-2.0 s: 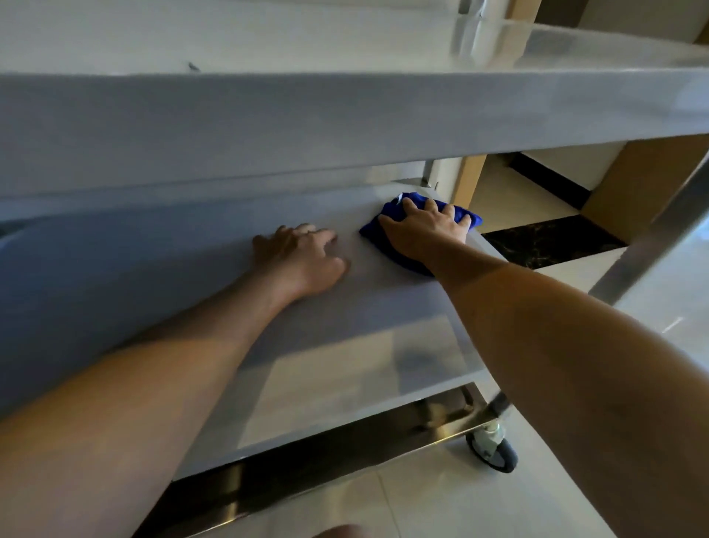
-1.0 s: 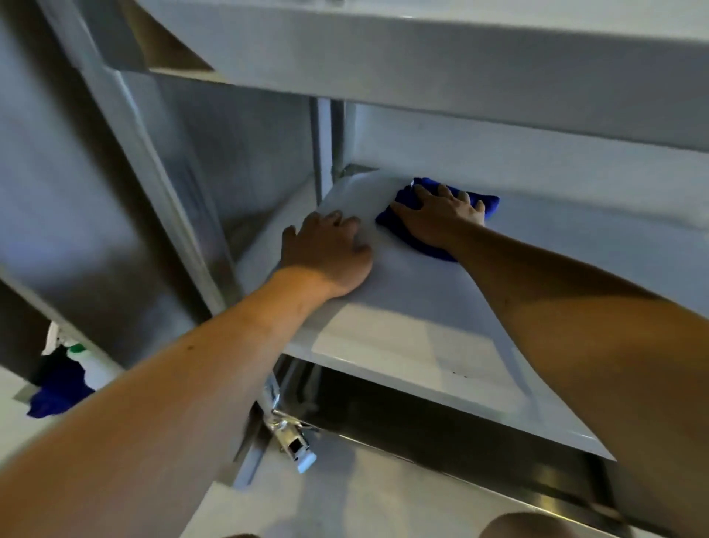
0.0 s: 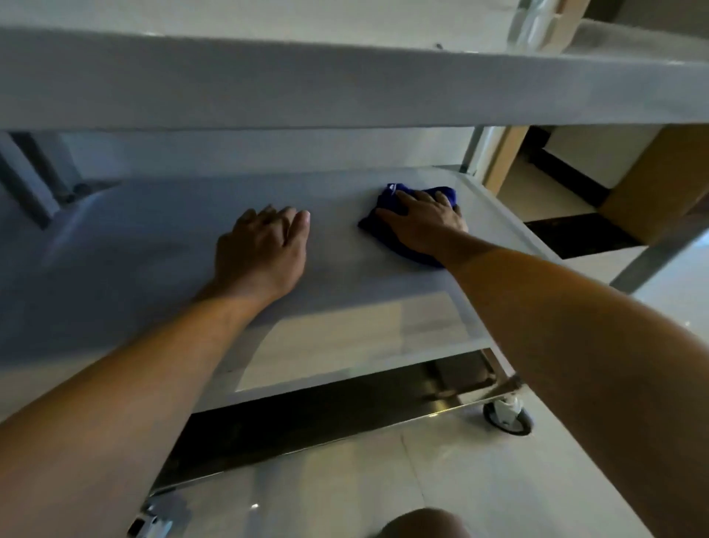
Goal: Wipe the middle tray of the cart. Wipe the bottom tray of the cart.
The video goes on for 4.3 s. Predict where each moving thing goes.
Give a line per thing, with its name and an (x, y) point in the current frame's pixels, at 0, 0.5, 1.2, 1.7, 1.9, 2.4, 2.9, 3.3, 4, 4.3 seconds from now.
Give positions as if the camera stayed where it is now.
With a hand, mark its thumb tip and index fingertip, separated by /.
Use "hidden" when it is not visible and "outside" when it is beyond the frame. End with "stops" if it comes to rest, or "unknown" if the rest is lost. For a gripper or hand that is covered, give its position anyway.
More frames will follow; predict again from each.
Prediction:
blue cleaning cloth: (411, 222) (396, 246) (160, 327) (513, 298) (532, 309) (169, 345) (27, 415) (84, 499) (155, 453) (182, 436)
left hand: (300, 216)/(295, 223) (282, 241)/(267, 224) (137, 258)/(115, 224) (435, 264)/(410, 226) (371, 268)/(351, 232) (35, 394)/(31, 337) outside outside (84, 508)/(71, 468) (117, 453)/(110, 424)
right hand: (378, 212)/(396, 194) (350, 234)/(376, 212) (83, 355)/(114, 269) (478, 278)/(498, 252) (489, 283)/(517, 262) (79, 357)/(135, 292) outside (115, 535)/(40, 518) (157, 475)/(144, 433) (145, 463)/(159, 414)

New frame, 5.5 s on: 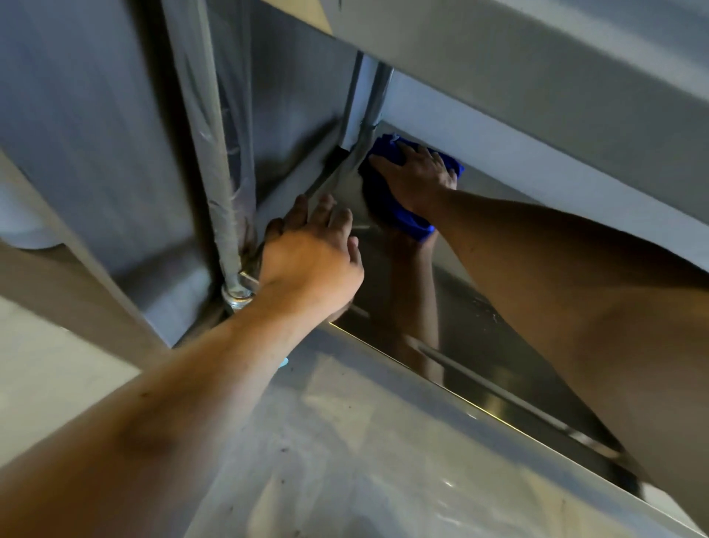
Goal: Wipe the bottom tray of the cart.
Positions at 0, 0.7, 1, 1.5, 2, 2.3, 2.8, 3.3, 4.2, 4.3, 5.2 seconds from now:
blue cleaning cloth: (409, 183) (412, 242) (421, 327) (467, 298) (491, 228) (502, 222) (505, 313) (531, 386) (560, 260) (564, 269) (625, 424)
left hand: (350, 239)/(345, 206) (352, 246)/(347, 220) (350, 246)/(346, 228) (399, 259)/(400, 234) (447, 277)/(439, 261) (454, 283)/(441, 272) (453, 285)/(444, 263) (467, 271)/(441, 262) (549, 330)/(500, 312) (552, 328)/(504, 322) (530, 329)/(526, 291)
right hand: (374, 156)/(400, 144) (376, 225)/(395, 205) (378, 328)/(396, 284) (439, 274)/(456, 247) (461, 205)/(484, 192) (473, 199)/(495, 190) (476, 290)/(494, 261) (497, 369)/(513, 324) (533, 236)/(553, 225) (534, 244)/(552, 232) (590, 400)/(596, 354)

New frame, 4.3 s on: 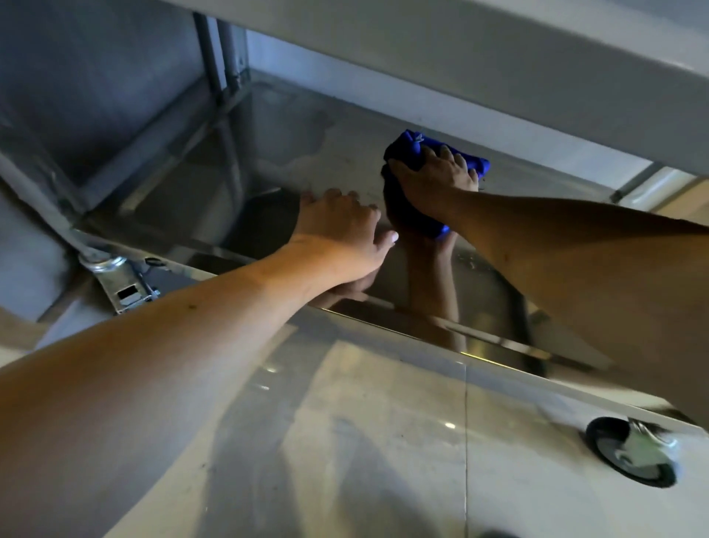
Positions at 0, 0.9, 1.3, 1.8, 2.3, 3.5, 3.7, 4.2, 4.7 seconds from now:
blue cleaning cloth: (432, 181) (468, 301) (509, 221) (539, 216) (579, 326) (496, 189) (406, 163) (313, 175) (601, 296)
left hand: (398, 230)/(361, 236) (384, 237)/(383, 205) (469, 248)/(452, 233) (501, 268)/(453, 249) (498, 262)/(463, 263) (415, 229)/(399, 196) (323, 193)/(311, 158) (300, 132)/(285, 104) (461, 225)/(447, 189)
right hand: (393, 161)/(420, 149) (425, 284)/(447, 248) (477, 201)/(499, 184) (506, 192)/(530, 180) (544, 314)/(550, 276) (460, 159)/(483, 159) (364, 131)/(394, 133) (276, 166)/(287, 136) (571, 263)/(603, 259)

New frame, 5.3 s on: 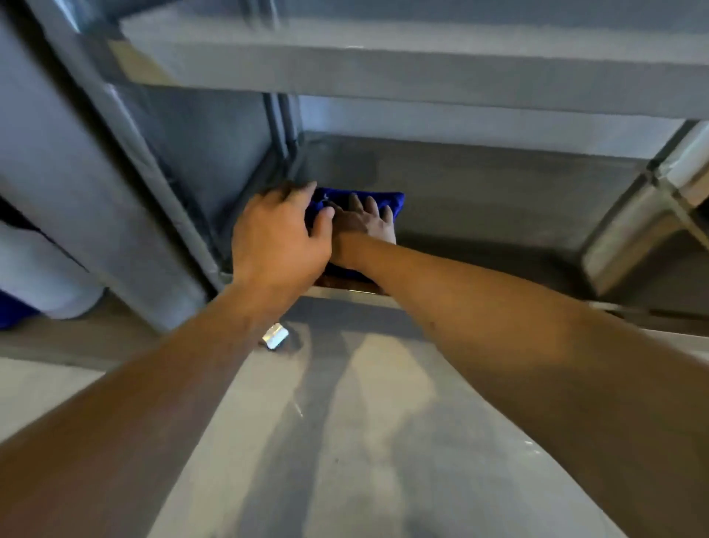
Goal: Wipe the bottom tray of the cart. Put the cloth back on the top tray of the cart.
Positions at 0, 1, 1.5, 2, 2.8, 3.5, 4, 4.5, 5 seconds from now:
blue cleaning cloth: (350, 226) outside (578, 254) (447, 271) (652, 49) hidden hidden hidden hidden
left hand: (326, 206)/(307, 182) (591, 203)/(561, 175) (483, 189)/(457, 165) (393, 249)/(366, 237) unknown
right hand: (317, 233)/(326, 199) (686, 281)/(697, 270) (536, 241)/(543, 225) (412, 280)/(418, 258) outside unknown

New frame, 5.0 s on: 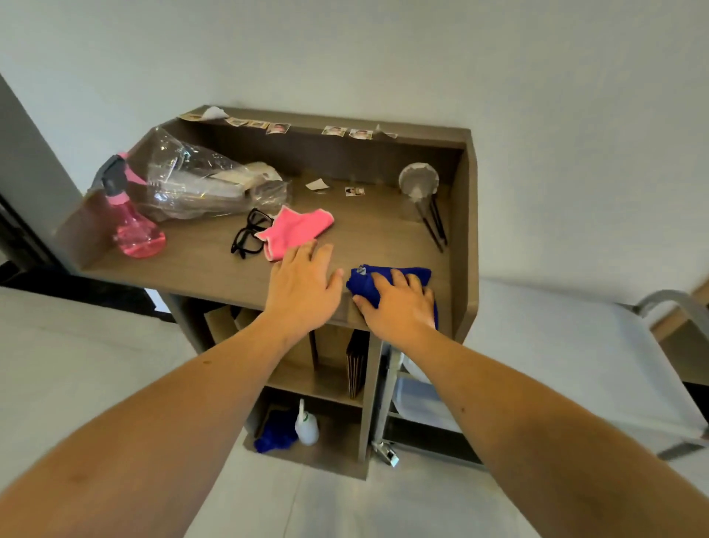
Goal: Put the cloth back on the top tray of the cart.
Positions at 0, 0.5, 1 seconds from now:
blue cleaning cloth: (390, 292) (406, 303) (406, 303)
left hand: (340, 268)/(328, 243) (398, 228)/(384, 200) (591, 93)/(565, 37)
right hand: (356, 296)/(373, 276) (381, 264)/(395, 240) (609, 102)/(624, 68)

